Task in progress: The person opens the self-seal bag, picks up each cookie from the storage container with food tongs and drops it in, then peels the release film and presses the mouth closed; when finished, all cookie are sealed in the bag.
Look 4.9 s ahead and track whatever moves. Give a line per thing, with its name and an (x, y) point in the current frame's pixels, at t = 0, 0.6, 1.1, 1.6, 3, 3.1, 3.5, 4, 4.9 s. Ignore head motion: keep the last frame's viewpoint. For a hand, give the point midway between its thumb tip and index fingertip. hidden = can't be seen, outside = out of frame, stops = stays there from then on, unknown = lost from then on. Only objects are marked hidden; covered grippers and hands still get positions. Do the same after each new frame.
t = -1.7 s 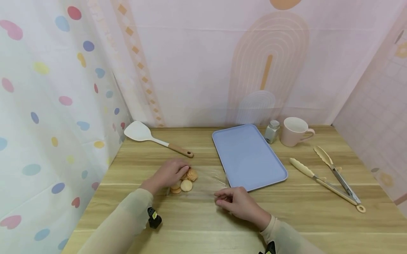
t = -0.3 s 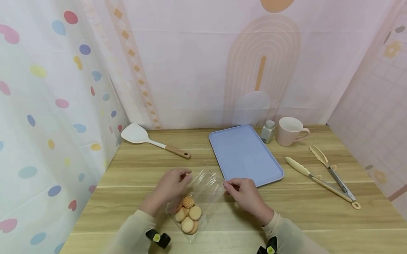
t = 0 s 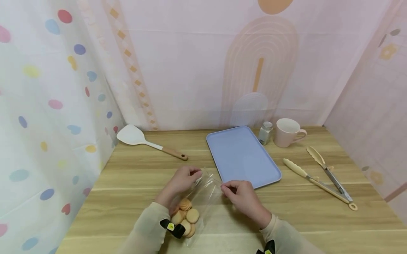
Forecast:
clear self-seal bag of cookies: (195, 205) (195, 202) (195, 198) (198, 196) (199, 191) stops
left hand: (193, 171) (190, 170) (186, 164) (184, 161) (184, 160) (185, 160) (188, 161) (192, 163) (194, 164)
right hand: (211, 186) (209, 190) (210, 185) (215, 183) (217, 176) (215, 174) (190, 163) stops

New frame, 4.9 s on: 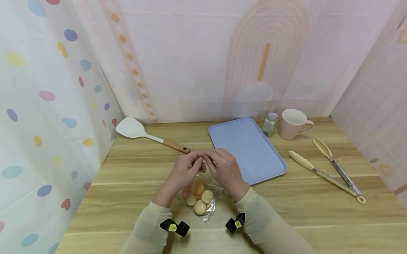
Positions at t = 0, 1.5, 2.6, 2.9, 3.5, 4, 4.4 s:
clear self-seal bag of cookies: (202, 187) (201, 187) (200, 180) (200, 175) (195, 168) (188, 161) (188, 161)
thin clear release film strip: hidden (208, 161) (213, 153) (217, 149) (226, 144) (233, 139) (238, 137)
left hand: (196, 158) (197, 159) (188, 154) (182, 151) (174, 145) (163, 140) (160, 139)
right hand: (194, 155) (200, 153) (212, 146) (217, 143) (228, 138) (244, 132) (256, 129)

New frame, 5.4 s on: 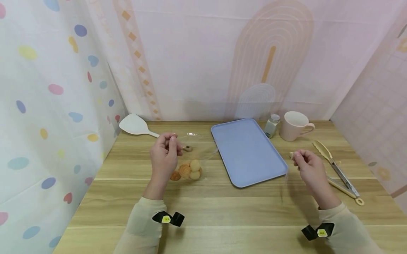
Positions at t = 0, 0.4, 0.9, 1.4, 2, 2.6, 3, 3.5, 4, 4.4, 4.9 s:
clear self-seal bag of cookies: (192, 158) (192, 159) (192, 159) (192, 159) (192, 159) (197, 160) (200, 161) (203, 167) (208, 170) (209, 171) (211, 174)
left hand: (168, 136) (167, 137) (168, 136) (168, 137) (170, 138) (174, 138) (173, 137) (178, 141) (181, 143) (184, 143) (187, 151)
right hand: (283, 153) (274, 154) (239, 200) (244, 184) (243, 164) (210, 150) (213, 153) (217, 154) (218, 153) (218, 150) (220, 149)

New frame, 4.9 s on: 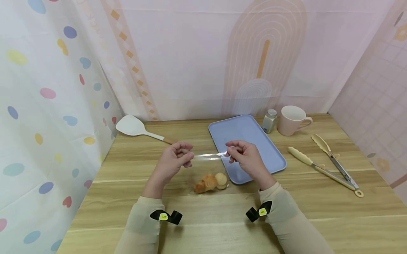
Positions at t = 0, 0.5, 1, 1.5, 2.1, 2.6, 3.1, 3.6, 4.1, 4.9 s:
right hand: (217, 147) (217, 149) (218, 147) (219, 148) (220, 149) (221, 150) (218, 149) (217, 149) (219, 147) (190, 160)

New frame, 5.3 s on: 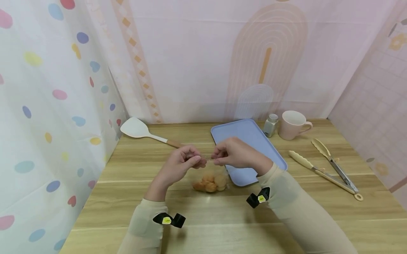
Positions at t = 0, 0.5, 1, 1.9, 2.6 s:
clear self-seal bag of cookies: (209, 174) (209, 173) (207, 173) (199, 175) (198, 182)
left hand: (191, 157) (188, 157) (186, 153) (179, 177) (175, 182)
right hand: (205, 161) (218, 158) (218, 157) (207, 161) (204, 167)

